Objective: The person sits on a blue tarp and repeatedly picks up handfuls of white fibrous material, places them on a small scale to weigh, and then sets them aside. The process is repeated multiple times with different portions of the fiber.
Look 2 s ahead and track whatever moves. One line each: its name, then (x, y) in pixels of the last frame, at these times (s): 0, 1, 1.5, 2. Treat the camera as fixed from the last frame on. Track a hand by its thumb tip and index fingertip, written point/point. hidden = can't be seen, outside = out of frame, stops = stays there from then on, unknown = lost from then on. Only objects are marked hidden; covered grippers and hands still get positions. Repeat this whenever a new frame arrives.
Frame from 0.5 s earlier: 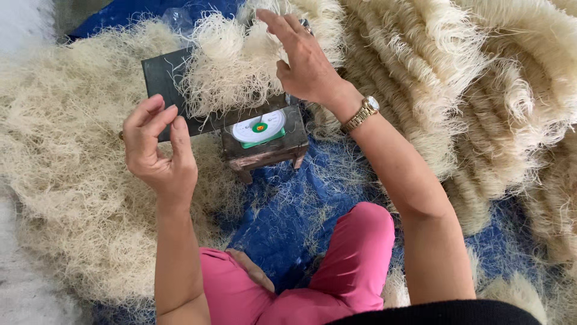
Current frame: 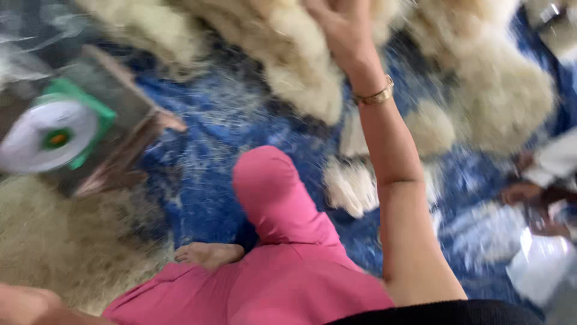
small bunch of white fiber strands: hidden (321, 98) (327, 86) (338, 80)
left hand: (36, 212)/(31, 206) (313, 112)/(318, 106) (320, 105)/(318, 106) (311, 126)/(317, 112)
right hand: (331, 3)/(339, 8) (318, 109)/(319, 119) (330, 105)/(330, 113) (357, 77)/(361, 89)

